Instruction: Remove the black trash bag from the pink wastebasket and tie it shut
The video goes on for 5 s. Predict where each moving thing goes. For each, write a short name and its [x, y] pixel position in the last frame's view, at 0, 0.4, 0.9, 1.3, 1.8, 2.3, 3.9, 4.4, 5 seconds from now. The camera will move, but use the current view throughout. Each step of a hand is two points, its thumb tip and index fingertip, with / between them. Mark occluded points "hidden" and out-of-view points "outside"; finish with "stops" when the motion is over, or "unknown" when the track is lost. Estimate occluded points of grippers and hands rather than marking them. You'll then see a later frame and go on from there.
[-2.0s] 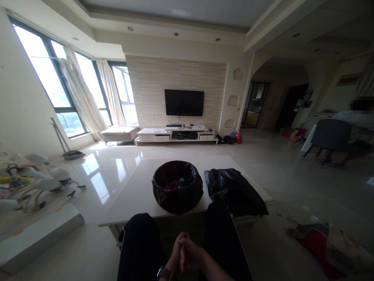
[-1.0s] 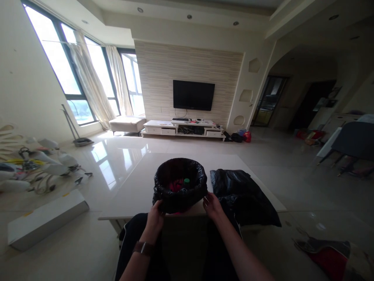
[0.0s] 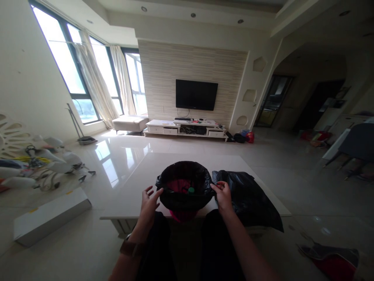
black trash bag with red drawstring: [185, 188] [184, 198] [187, 228] [187, 231] [187, 241] [188, 253] [191, 271] [192, 271] [196, 235]
pink plastic wastebasket: [184, 198] [183, 200] [186, 223] [182, 223] [178, 237] [184, 245] [186, 263] outside [195, 267]
left hand: [163, 188]/[156, 186] [160, 198]/[158, 194] [159, 243]/[153, 239] [151, 229]/[145, 225] [137, 257]/[134, 250] [131, 278]/[135, 254] [136, 266]/[139, 250] [142, 237]/[148, 224] [164, 197]/[164, 181]
right hand: [211, 184]/[218, 183] [212, 203]/[219, 195] [223, 238]/[225, 228] [234, 218]/[237, 214] [248, 238]/[251, 227] [249, 262]/[243, 238] [259, 259]/[251, 249] unknown

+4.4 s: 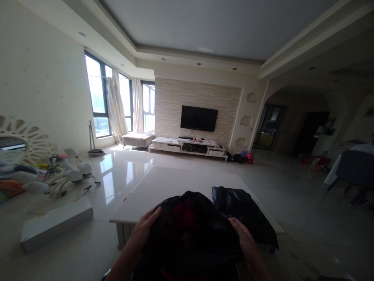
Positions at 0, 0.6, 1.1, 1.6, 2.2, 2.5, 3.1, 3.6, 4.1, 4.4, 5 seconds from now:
black trash bag with red drawstring: [192, 230] [195, 215] [193, 249] outside outside outside outside [191, 256] [188, 253] [190, 262] [188, 275]
pink plastic wastebasket: [186, 228] [194, 220] stops
left hand: [164, 206]/[164, 205] [176, 187]/[174, 180] [134, 240]/[140, 238] [151, 259]/[156, 256] [165, 268]/[170, 262] [149, 257]/[147, 250] [132, 279]/[128, 256] [131, 273]/[116, 252] [134, 272]/[125, 250] [130, 279]/[122, 250] [132, 274]/[130, 257]

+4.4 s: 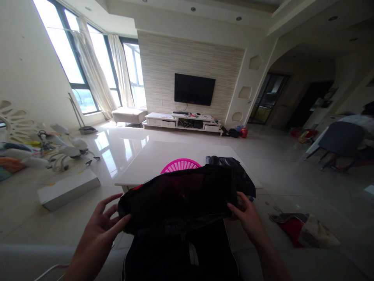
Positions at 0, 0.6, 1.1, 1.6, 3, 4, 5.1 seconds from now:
black trash bag with red drawstring: [180, 201] [179, 208] [180, 211] [182, 212] [179, 218] [183, 226] [179, 235]
left hand: [132, 210]/[123, 195] [134, 209]/[132, 201] [134, 212]/[132, 212] [133, 217]/[132, 217] [138, 229]/[132, 235] [140, 234]/[145, 242] [125, 241]/[125, 201]
right hand: [227, 202]/[230, 194] [228, 205]/[232, 196] [233, 204]/[236, 198] [234, 204]/[237, 198] [251, 214]/[255, 209] [260, 223]/[260, 238] [247, 246]/[241, 214]

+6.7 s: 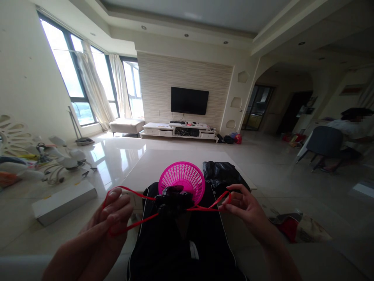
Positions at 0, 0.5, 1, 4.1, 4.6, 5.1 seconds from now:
black trash bag with red drawstring: [175, 205] [184, 206] [187, 200] hidden hidden hidden
left hand: [116, 197]/[110, 200] [131, 216]/[125, 196] [172, 198]/[177, 175] unknown
right hand: [225, 204]/[227, 190] [234, 201]/[238, 187] [209, 185]/[213, 162] [191, 143]/[187, 143] [192, 175]/[190, 177] [197, 192]/[195, 192]

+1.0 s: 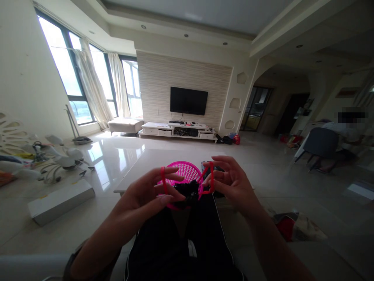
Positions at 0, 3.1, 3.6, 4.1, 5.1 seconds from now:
black trash bag with red drawstring: [186, 197] hidden hidden hidden [147, 178]
right hand: [208, 182]/[212, 160] [190, 143]/[186, 143] [191, 174]/[189, 177] [196, 191]/[194, 191] [191, 198]/[190, 200]

